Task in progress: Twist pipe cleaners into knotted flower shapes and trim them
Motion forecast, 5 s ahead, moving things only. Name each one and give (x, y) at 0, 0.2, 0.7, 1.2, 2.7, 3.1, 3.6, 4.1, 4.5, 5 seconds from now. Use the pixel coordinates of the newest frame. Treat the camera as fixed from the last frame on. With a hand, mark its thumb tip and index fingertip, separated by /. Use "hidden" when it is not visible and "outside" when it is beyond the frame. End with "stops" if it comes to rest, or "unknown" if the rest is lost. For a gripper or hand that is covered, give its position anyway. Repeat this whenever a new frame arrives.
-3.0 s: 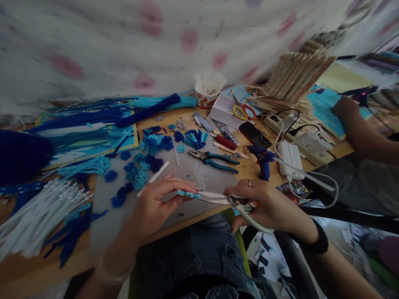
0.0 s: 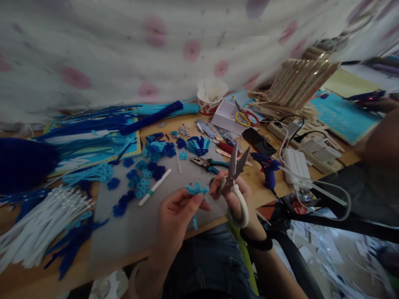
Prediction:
light blue pipe cleaner flower: (197, 189) (193, 186) (192, 183) (190, 183) (186, 180) (182, 183) (187, 185) (186, 191) (199, 193) (199, 192)
white-handled scissors: (231, 181) (216, 196) (209, 200) (207, 199) (217, 191) (211, 192) (215, 194) (227, 189) (210, 203) (208, 203)
left hand: (203, 193)/(204, 197) (198, 189)/(197, 185) (197, 186)/(198, 190) (195, 186)/(196, 189) (191, 183)/(191, 185) (188, 183)/(190, 187) (193, 187)/(188, 184) (189, 190)/(185, 196) (198, 191)/(197, 194) (198, 190)/(196, 194)
right hand: (224, 198)/(216, 182) (213, 216)/(203, 199) (203, 225)/(193, 198) (198, 224)/(193, 200) (212, 204)/(202, 191) (205, 209)/(198, 192) (202, 205)/(200, 192) (216, 198)/(210, 182) (191, 212)/(193, 206) (190, 215)/(191, 209)

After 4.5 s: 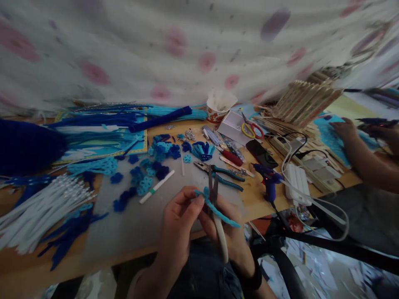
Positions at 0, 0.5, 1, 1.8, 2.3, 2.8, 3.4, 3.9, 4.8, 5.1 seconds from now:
light blue pipe cleaner flower: (205, 197) (204, 196) (203, 196) (202, 197) (200, 199) (200, 198) (197, 191) (185, 184) (186, 180) (197, 189)
white-handled scissors: (214, 208) (212, 207) (209, 208) (210, 211) (210, 209) (210, 209) (231, 194) (227, 194) (221, 190) (227, 195)
left hand: (205, 195)/(203, 197) (205, 194)/(201, 197) (203, 194)/(199, 198) (202, 194)/(200, 194) (203, 195)/(200, 197) (201, 195)/(198, 197) (197, 191)/(195, 193) (191, 187)/(188, 188) (188, 182)/(185, 183) (199, 191)/(197, 194)
right hand: (195, 215)/(197, 209) (193, 218)/(195, 211) (193, 214)/(195, 210) (201, 212)/(198, 202) (203, 211)/(202, 200) (205, 211)/(203, 206) (218, 196)/(217, 187) (213, 198)/(212, 190) (231, 194)/(224, 191) (210, 188)/(211, 192)

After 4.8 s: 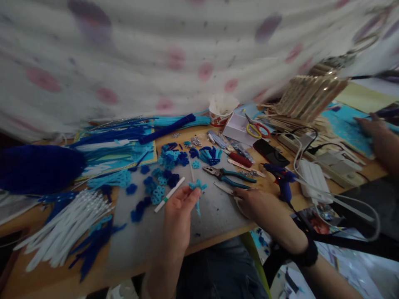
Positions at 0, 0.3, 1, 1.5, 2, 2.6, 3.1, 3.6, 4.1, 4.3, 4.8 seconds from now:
light blue pipe cleaner flower: (198, 186) (210, 194) (223, 205) (230, 209) (224, 207) (217, 200) (216, 198) (219, 208) (215, 212) (214, 209) (212, 209)
left hand: (200, 188)/(197, 189) (212, 196)/(211, 199) (224, 208)/(222, 209) (233, 212)/(227, 210) (228, 212)/(222, 211) (219, 204)/(216, 205) (211, 197)/(210, 197) (214, 212)/(214, 209) (204, 204)/(213, 202) (208, 197)/(215, 201) (221, 218)/(223, 213)
right hand: (244, 197)/(237, 194) (223, 193)/(224, 196) (229, 208)/(227, 200) (233, 218)/(235, 210) (252, 198)/(242, 199) (245, 190)/(240, 211) (220, 204)/(220, 217) (223, 214)/(225, 231) (219, 216)/(220, 233) (219, 211)/(218, 225) (215, 213)/(214, 223)

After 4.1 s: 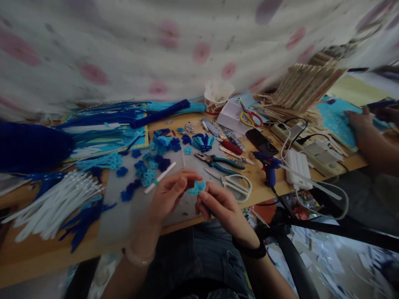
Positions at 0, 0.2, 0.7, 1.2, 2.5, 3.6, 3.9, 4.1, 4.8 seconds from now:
light blue pipe cleaner flower: (198, 188) (198, 186) (196, 186) (195, 190) (192, 174) (201, 178) (193, 176) (187, 175) (190, 178)
white-handled scissors: (224, 179) (224, 179) (224, 179) (224, 179) (224, 179) (224, 179) (224, 179) (225, 181) (230, 188)
left hand: (187, 179)/(197, 180) (192, 174)/(200, 179) (202, 192)/(207, 191) (191, 204)/(204, 183) (194, 174)/(194, 178) (203, 178)/(203, 181) (195, 176)/(196, 181) (189, 176)/(188, 181) (190, 179)/(190, 189)
right hand: (201, 191)/(202, 207) (201, 187)/(200, 201) (198, 189)/(198, 200) (200, 192)/(198, 205) (220, 176)/(217, 170) (221, 168)/(216, 166) (231, 179)/(225, 177) (243, 194)/(235, 183) (245, 198)/(240, 193)

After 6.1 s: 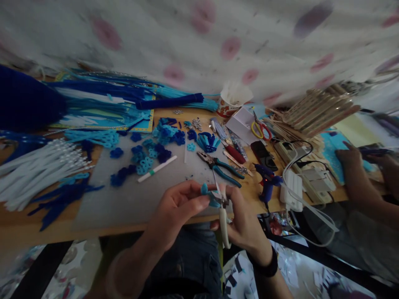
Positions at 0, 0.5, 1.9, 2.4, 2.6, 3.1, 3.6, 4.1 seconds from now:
light blue pipe cleaner flower: (208, 194) (209, 195) (195, 175) (202, 185) (203, 184) (203, 188) (200, 171) (192, 163)
white-handled scissors: (223, 203) (223, 204) (220, 184) stops
left hand: (212, 198)/(210, 197) (213, 200)/(212, 198) (198, 177)/(193, 185) (209, 189)/(198, 196) (203, 186)/(201, 189) (203, 193)/(199, 201) (200, 174)/(200, 178) (195, 165)/(192, 169)
right hand: (207, 216)/(216, 201) (209, 215)/(219, 206) (225, 190)/(224, 185) (207, 185)/(205, 191) (208, 181)/(204, 191) (202, 180)/(203, 194) (203, 172)/(202, 177) (196, 176)/(193, 178)

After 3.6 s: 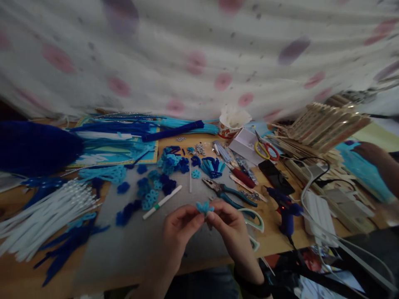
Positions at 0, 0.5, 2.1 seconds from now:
light blue pipe cleaner flower: (204, 208) (196, 198) (142, 154)
left hand: (205, 213)/(205, 216) (199, 202)/(197, 205) (144, 146)/(140, 148)
right hand: (208, 213)/(207, 215) (201, 214)/(198, 215) unknown

